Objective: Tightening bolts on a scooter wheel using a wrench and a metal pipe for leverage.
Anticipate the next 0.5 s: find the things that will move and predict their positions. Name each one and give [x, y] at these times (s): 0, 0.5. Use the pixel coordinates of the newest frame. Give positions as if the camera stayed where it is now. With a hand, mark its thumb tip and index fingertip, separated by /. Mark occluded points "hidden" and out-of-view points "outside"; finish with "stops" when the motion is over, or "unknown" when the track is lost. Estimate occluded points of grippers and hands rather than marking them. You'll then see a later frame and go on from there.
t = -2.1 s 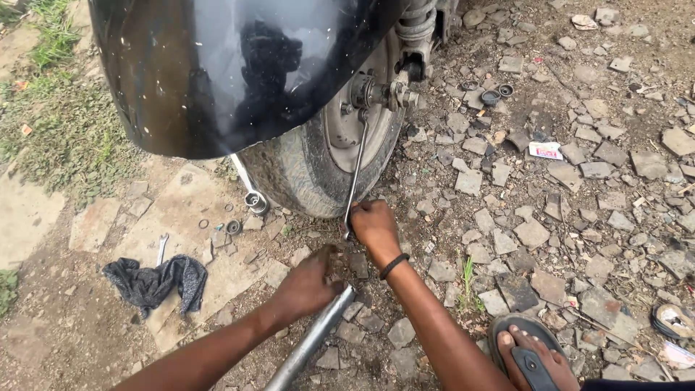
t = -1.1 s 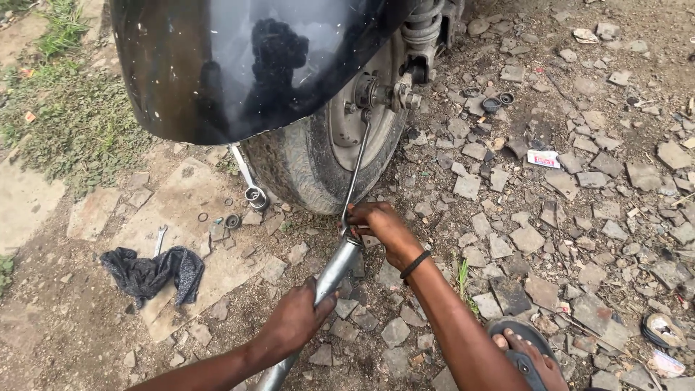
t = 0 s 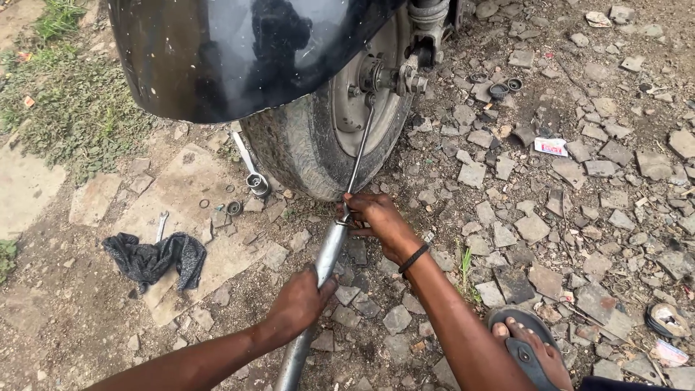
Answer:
metal pipe: [309, 307] [320, 288]
left hand: [337, 281]/[323, 292] [350, 251]/[333, 263]
right hand: [349, 197]/[341, 204] [357, 189]/[355, 187]

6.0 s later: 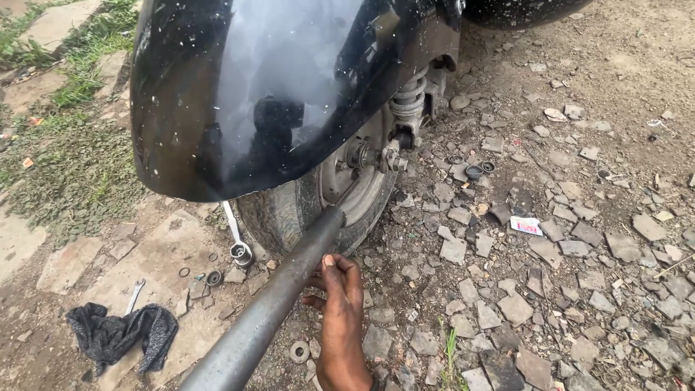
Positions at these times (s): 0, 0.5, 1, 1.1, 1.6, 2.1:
long steel ring wrench: [347, 192] [370, 184] [385, 168] [384, 166] [357, 204] [393, 188]
metal pipe: [266, 310] [286, 287] [254, 316] [247, 326] outside outside
right hand: [330, 260]/[322, 261] [337, 254]/[348, 229] [311, 260]/[338, 218] [308, 256]/[334, 217] [164, 317]/[186, 240] outside/[165, 333]

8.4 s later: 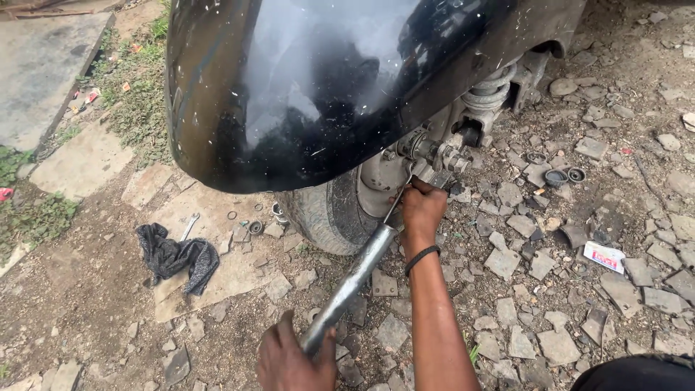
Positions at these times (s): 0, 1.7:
long steel ring wrench: [395, 203] [387, 225]
metal pipe: [340, 301] [327, 342]
left hand: [318, 336]/[285, 324] [314, 376]/[299, 363]
right hand: [411, 189]/[406, 180] [404, 176]/[415, 174]

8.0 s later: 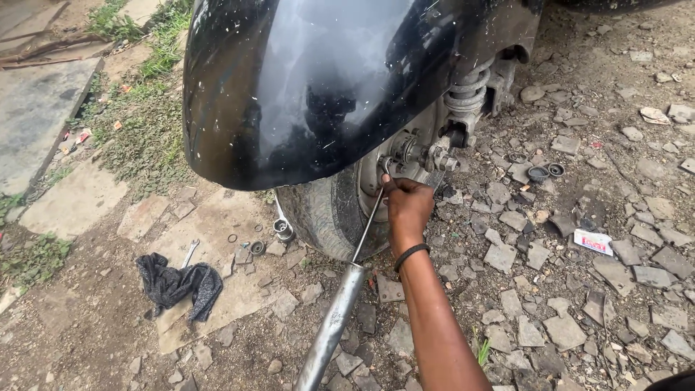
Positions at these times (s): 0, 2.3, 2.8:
long steel ring wrench: [370, 219] [385, 201] [348, 217]
metal pipe: [330, 329] [319, 352] outside
left hand: [49, 98]/[76, 110] outside outside
right hand: [385, 177]/[386, 185] [349, 286]/[324, 308] [336, 297]/[300, 311]

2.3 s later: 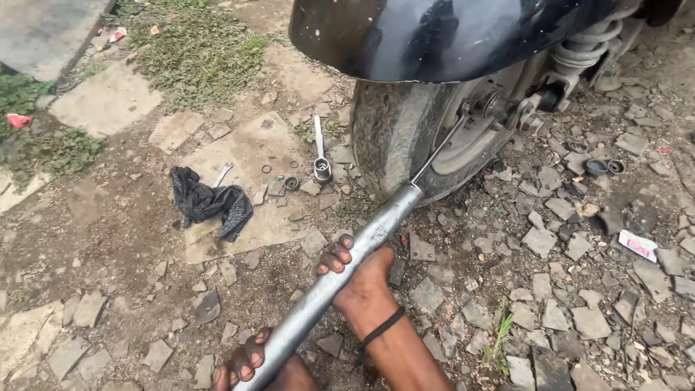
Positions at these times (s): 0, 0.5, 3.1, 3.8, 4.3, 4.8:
long steel ring wrench: [437, 153] [408, 155] [426, 182] [440, 148] [422, 164] [419, 149]
metal pipe: [320, 295] [275, 322] [279, 252] stops
right hand: [374, 234]/[351, 247] [361, 241]/[327, 244] [462, 119]/[465, 109] [458, 143]/[458, 139] [444, 159]/[432, 167] [403, 190]/[390, 199]

